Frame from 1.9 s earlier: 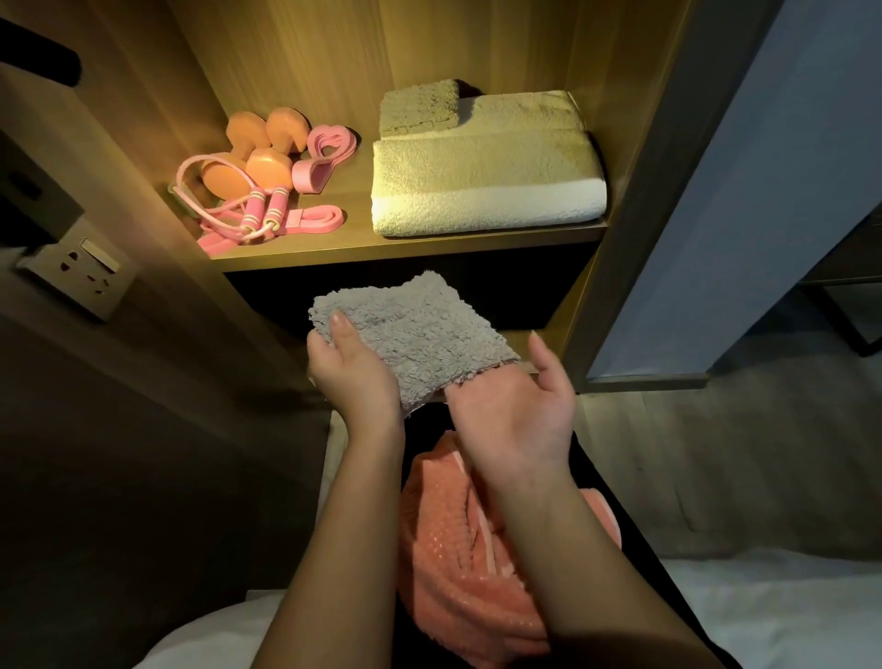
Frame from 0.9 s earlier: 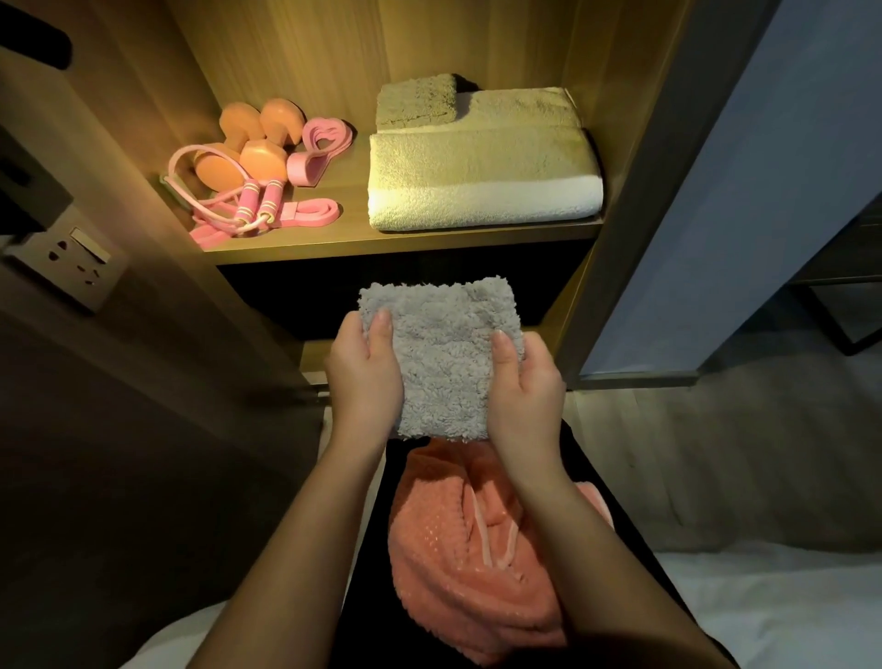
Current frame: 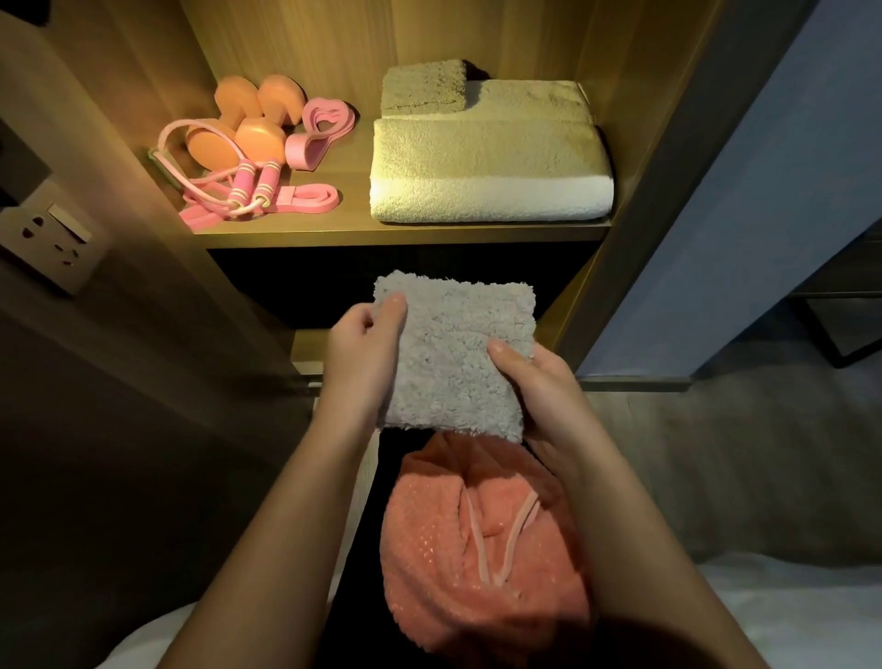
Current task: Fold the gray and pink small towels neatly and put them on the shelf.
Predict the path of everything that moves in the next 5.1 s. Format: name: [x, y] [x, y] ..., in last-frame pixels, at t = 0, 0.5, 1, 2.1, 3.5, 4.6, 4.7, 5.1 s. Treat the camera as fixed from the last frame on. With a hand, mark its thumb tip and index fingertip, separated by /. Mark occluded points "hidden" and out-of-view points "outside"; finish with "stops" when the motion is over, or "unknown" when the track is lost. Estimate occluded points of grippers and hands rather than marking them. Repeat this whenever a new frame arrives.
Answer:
gray fluffy small towel: [453, 355] [451, 244] [435, 130] [419, 82] stops
pink small towel: [482, 546] [482, 546] hidden hidden hidden [519, 644] [515, 635] [516, 614]
left hand: [399, 294]/[400, 327] [404, 218]/[404, 234] [395, 103]/[392, 117] [378, 45]/[370, 42] [413, 76]/[388, 41] [473, 446]/[473, 428] [463, 455]/[461, 433] [440, 464]/[454, 464]
right hand: [484, 344]/[473, 336] [497, 212]/[501, 245] [473, 106]/[474, 117] [449, 40]/[456, 26] [465, 82]/[483, 55] [504, 464]/[490, 447] [506, 468]/[492, 454] [492, 477]/[487, 472]

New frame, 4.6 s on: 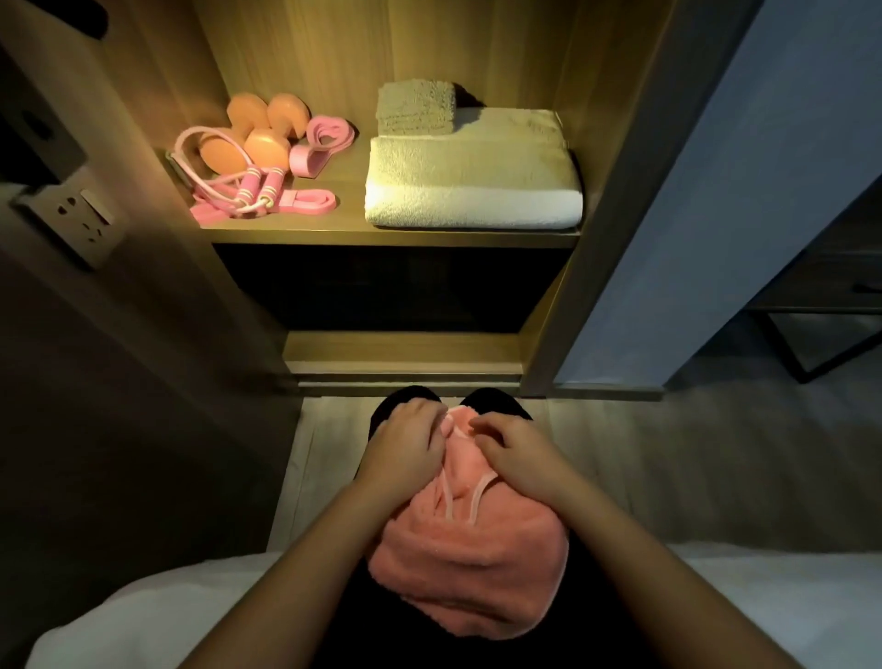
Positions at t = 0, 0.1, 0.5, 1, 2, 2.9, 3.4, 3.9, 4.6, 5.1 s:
pink small towel: [469, 535] [467, 536] [464, 530] [467, 525] [455, 497] [430, 403] [451, 176] [481, 115] outside [459, 197]
left hand: [448, 417]/[450, 404] [439, 427]/[439, 410] [417, 431]/[430, 429] [410, 416]/[405, 423] [390, 367]/[408, 358] [334, 243]/[348, 244] outside outside outside outside
right hand: [476, 434]/[464, 422] [478, 440]/[467, 428] [464, 447]/[461, 444] [482, 440]/[473, 434] [460, 401]/[460, 410] [510, 369]/[512, 378] [608, 103]/[599, 104] outside outside outside

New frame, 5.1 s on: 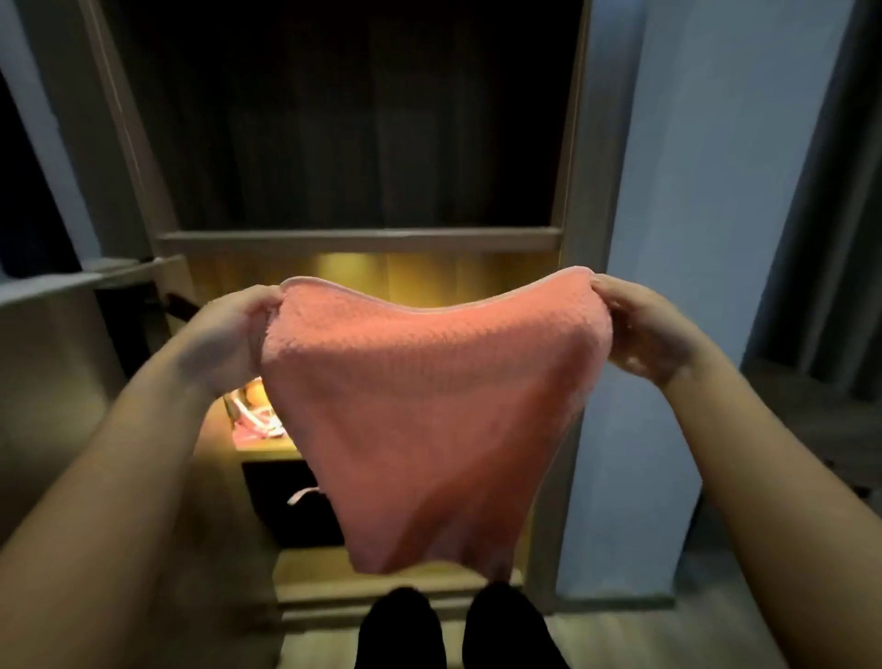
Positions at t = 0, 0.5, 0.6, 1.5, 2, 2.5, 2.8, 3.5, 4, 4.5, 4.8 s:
pink small towel: [436, 421] [455, 621] [454, 637] outside outside outside outside outside [454, 652] [451, 602] [452, 442]
left hand: [286, 293]/[309, 307] [327, 491]/[353, 483] [330, 512]/[357, 503] [372, 592]/[378, 600] [348, 640]/[350, 651] [340, 617]/[348, 623] [355, 643]/[354, 662] [336, 572]/[337, 564] [332, 538]/[345, 545] [350, 478]/[349, 482] [345, 367]/[350, 368]
right hand: [581, 284]/[556, 287] [552, 473]/[544, 483] [543, 500]/[541, 511] [529, 579]/[526, 591] [562, 636]/[564, 646] [545, 589]/[545, 604] [539, 612]/[545, 630] [559, 556]/[558, 550] [549, 524]/[544, 533] [551, 460]/[547, 470] [555, 354]/[552, 363]

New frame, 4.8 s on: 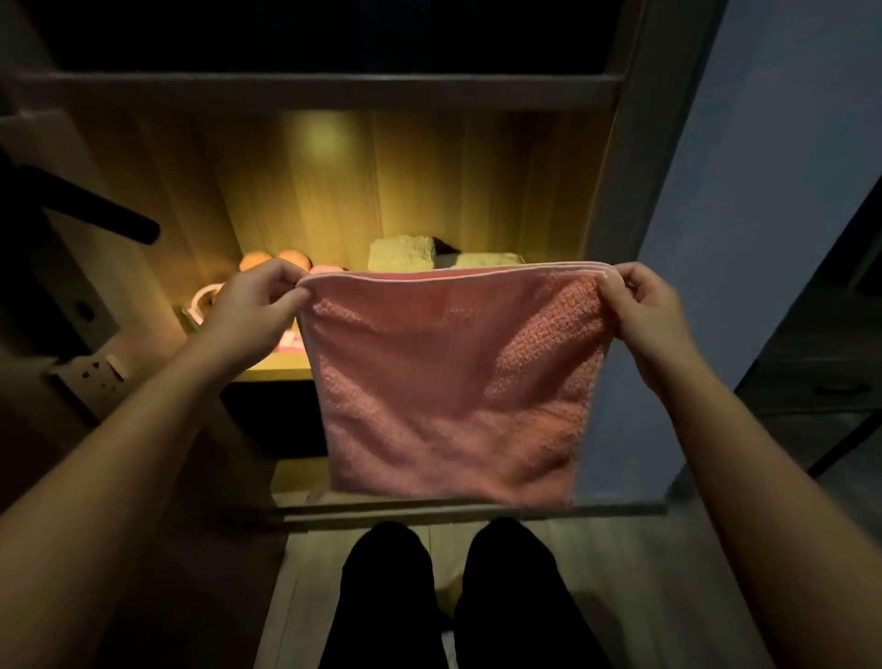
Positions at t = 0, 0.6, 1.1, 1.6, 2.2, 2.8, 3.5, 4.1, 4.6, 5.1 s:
pink small towel: [455, 386] [453, 363] [437, 335] [442, 369] [437, 372] [447, 520] [453, 656] [453, 612] [451, 610] [454, 602]
left hand: [309, 285]/[317, 287] [290, 211]/[294, 224] [304, 243]/[319, 255] [310, 276]/[321, 293] [306, 293]/[315, 313] [308, 499]/[326, 510] [289, 602]/[306, 623] [330, 550]/[335, 569] [328, 551]/[330, 553] [320, 531]/[321, 543]
right hand: [600, 270]/[594, 283] [604, 214]/[595, 227] [579, 233]/[566, 250] [571, 277]/[559, 288] [562, 299]/[547, 306] [572, 488]/[558, 498] [589, 579]/[574, 593] [560, 538]/[555, 545] [559, 545]/[562, 550] [572, 520]/[563, 540]

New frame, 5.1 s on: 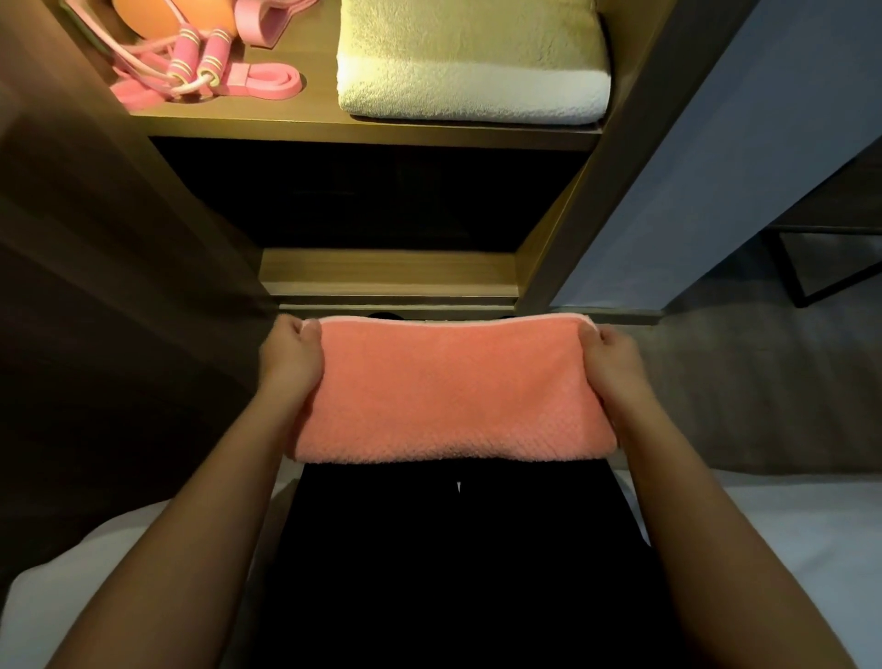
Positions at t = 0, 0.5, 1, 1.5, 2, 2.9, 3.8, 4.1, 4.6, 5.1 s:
pink small towel: [452, 389] [453, 385] [453, 394] [452, 403] [455, 410] [453, 409] [452, 413] [456, 410] [458, 410] [452, 351]
left hand: [309, 318]/[311, 329] [307, 357]/[291, 382] [302, 366]/[304, 399] [296, 366]/[301, 391] [324, 339]/[332, 370] [309, 372]/[316, 397] [310, 339]/[322, 360] [318, 343]/[330, 364] [318, 375]/[331, 399] [404, 285]/[408, 296]
right hand: [589, 322]/[574, 341] [591, 353]/[583, 378] [603, 374]/[597, 402] [596, 361]/[586, 381] [571, 335]/[561, 364] [595, 360]/[585, 375] [577, 334]/[562, 355] [582, 348]/[569, 373] [587, 373]/[582, 393] [513, 305]/[519, 305]

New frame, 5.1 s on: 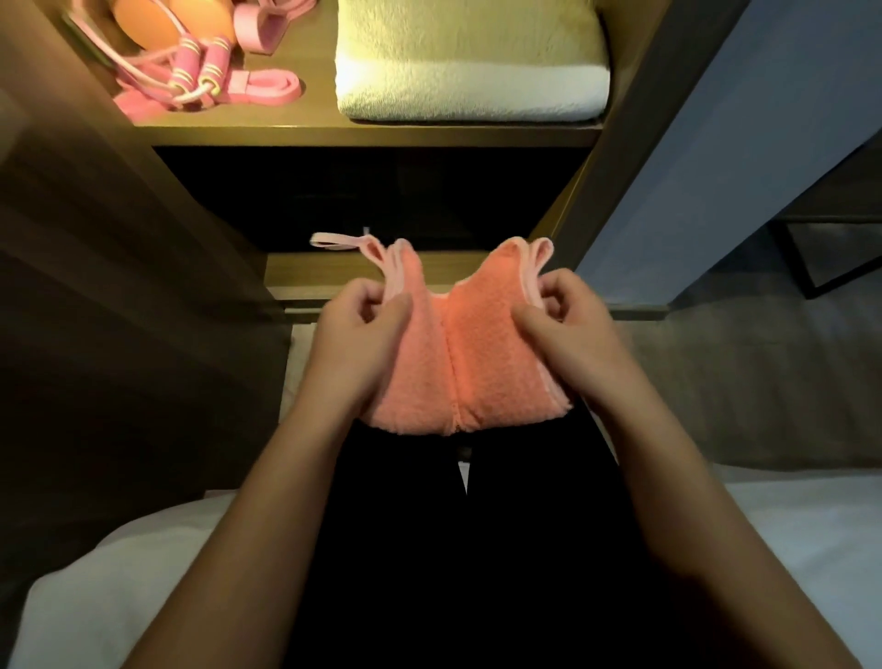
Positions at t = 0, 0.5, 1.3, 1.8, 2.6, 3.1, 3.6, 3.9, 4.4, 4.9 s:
pink small towel: [455, 352] [462, 344] [443, 355] [401, 281] [379, 287] [383, 280] [373, 266] [379, 272] [391, 270] [404, 282]
left hand: [406, 287]/[410, 299] [448, 306]/[451, 313] [428, 322]/[439, 315] [353, 214]/[353, 243] [295, 193]/[284, 227] [303, 166]/[336, 216] [288, 231]/[317, 238] [293, 242]/[321, 246] [308, 238]/[337, 255] [316, 279]/[339, 290]
right hand: [515, 305]/[521, 305] [464, 332]/[472, 316] [474, 326]/[434, 335] [490, 316]/[483, 269] [462, 342]/[450, 334] [500, 297]/[495, 277] [477, 299]/[437, 306] [471, 292]/[439, 300] [473, 260]/[413, 254] [503, 250]/[461, 242]

